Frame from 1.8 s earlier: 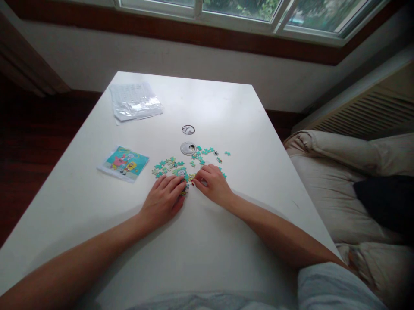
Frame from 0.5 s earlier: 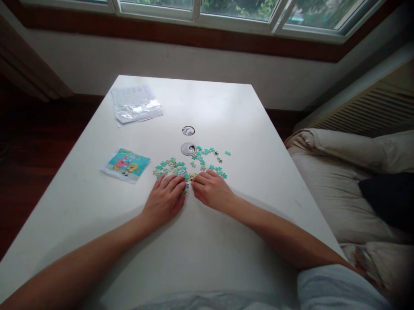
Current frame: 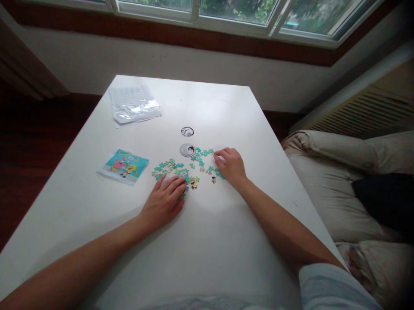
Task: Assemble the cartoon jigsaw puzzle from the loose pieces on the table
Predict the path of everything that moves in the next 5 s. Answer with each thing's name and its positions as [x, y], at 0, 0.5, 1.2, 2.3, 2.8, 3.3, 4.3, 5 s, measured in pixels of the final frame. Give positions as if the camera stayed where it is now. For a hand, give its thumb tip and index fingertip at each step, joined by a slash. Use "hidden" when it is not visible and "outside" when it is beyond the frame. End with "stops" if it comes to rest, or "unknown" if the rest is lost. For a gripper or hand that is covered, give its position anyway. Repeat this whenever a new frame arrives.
yellow and teal puzzle piece: [218, 161] [218, 161] [218, 161] [218, 161] [198, 177] [190, 182] stops
left hand: [182, 199]/[188, 188] [183, 200]/[190, 189] [192, 240]/[198, 234] [185, 210]/[192, 205] [184, 203]/[190, 198] stops
right hand: [216, 157]/[214, 157] [219, 162]/[216, 160] [219, 164]/[216, 160] [218, 164]/[217, 162] [200, 182]/[197, 181] [193, 183]/[190, 185] [194, 190]/[191, 184] [198, 192]/[192, 192]

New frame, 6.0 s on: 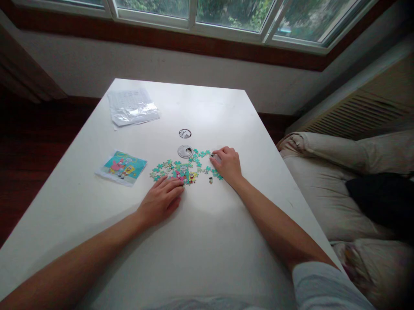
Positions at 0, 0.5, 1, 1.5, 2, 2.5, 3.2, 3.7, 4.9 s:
puzzle piece with black patch: [212, 156] [210, 160] [197, 178] [197, 178] [195, 181] [194, 181] [193, 181] [193, 183] [190, 183]
right hand: [212, 158]/[213, 154] [211, 161]/[211, 161] [199, 181]/[197, 182] [198, 179]/[198, 181] [197, 186]/[197, 183] [196, 184]/[197, 183] [195, 186]/[197, 183] [195, 187]/[195, 185] [193, 189]/[192, 186]

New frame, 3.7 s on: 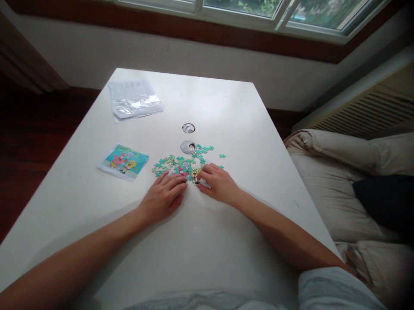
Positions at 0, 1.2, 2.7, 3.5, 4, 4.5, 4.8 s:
puzzle piece with black patch: [197, 181] [194, 181] [193, 181] hidden hidden [195, 190] [195, 190]
left hand: [181, 195]/[188, 188] [181, 195]/[189, 188] [181, 195]/[188, 188] [181, 195]/[190, 187] [180, 196]/[189, 189] [181, 196]/[188, 190] [183, 200]/[190, 197]
right hand: [198, 185]/[198, 182] [196, 186]/[194, 183] [196, 183]/[195, 181] [194, 187]/[190, 188] [194, 188]/[193, 189] [199, 180]/[201, 182] [220, 156]/[220, 161]

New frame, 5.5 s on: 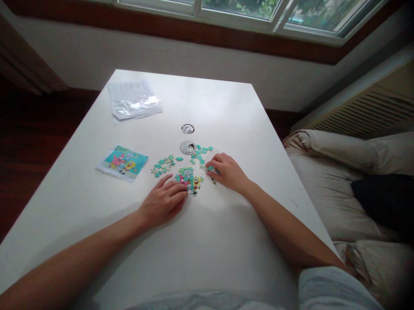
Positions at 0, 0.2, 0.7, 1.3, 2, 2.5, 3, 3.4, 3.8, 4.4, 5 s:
pale teal puzzle piece: [209, 169] [208, 170] [208, 170] [209, 173] [190, 182] [190, 183] [190, 186] stops
left hand: [183, 200]/[189, 197] [182, 199]/[188, 196] [181, 197]/[188, 193] [178, 193]/[184, 189] [179, 195]/[188, 187] [180, 195]/[188, 187] [180, 195]/[188, 187] [180, 196]/[188, 187] [180, 196]/[189, 188] [180, 198]/[188, 191] [180, 200]/[189, 193]
right hand: [208, 172]/[207, 168] [210, 171]/[205, 173] [209, 175]/[207, 171] [210, 178]/[209, 174] [192, 186]/[191, 186] [190, 185]/[191, 185] [193, 191]/[192, 191] [193, 192]/[192, 193] [193, 193]/[192, 194] [225, 153]/[222, 157] [215, 187]/[215, 185]

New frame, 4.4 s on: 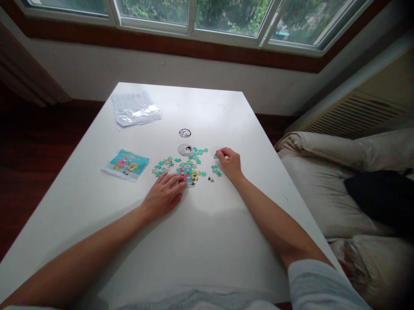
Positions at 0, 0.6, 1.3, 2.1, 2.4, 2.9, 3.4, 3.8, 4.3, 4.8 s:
black and yellow puzzle piece: [211, 179] [210, 181] [199, 188] [198, 181] [199, 182] [198, 181] [197, 182] [193, 181] [193, 183] hidden
left hand: [179, 193]/[187, 187] [180, 195]/[188, 188] [179, 196]/[187, 188] [180, 196]/[188, 187] [180, 196]/[188, 186] [180, 196]/[188, 186] [180, 195]/[188, 186] [178, 193]/[185, 185] [179, 191]/[186, 184] [169, 164]/[171, 161]
right hand: [218, 152]/[217, 156] [211, 183]/[211, 181] [204, 191]/[200, 190] [199, 180]/[193, 180] [197, 187]/[200, 183] [200, 186]/[198, 183] [198, 185]/[197, 184] [195, 189]/[193, 189] [194, 193]/[191, 193] [197, 186]/[197, 190]

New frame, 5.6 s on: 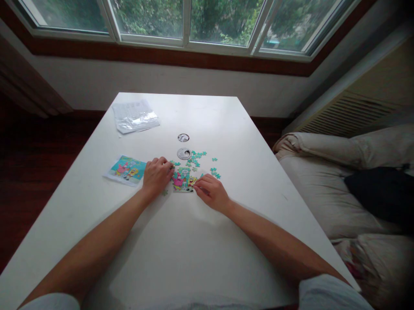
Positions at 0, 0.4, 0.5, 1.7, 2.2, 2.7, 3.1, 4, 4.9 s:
green patterned puzzle piece: hidden hidden hidden hidden [169, 169] [169, 169] [168, 171] [186, 175] [188, 178]
left hand: [173, 170]/[173, 168] [170, 168]/[170, 168] [170, 168]/[170, 167] [171, 170]/[171, 169] [167, 170]/[169, 169] [167, 169]/[167, 169] [166, 173]/[166, 173] [188, 177]/[187, 174] [190, 185]/[189, 178]
right hand: [195, 188]/[195, 191] [196, 186]/[195, 190] [197, 186]/[196, 190] [206, 175]/[204, 180] [221, 165]/[217, 169] [218, 167]/[214, 172] [215, 168]/[213, 173] [201, 178]/[200, 180] [197, 181]/[199, 183]

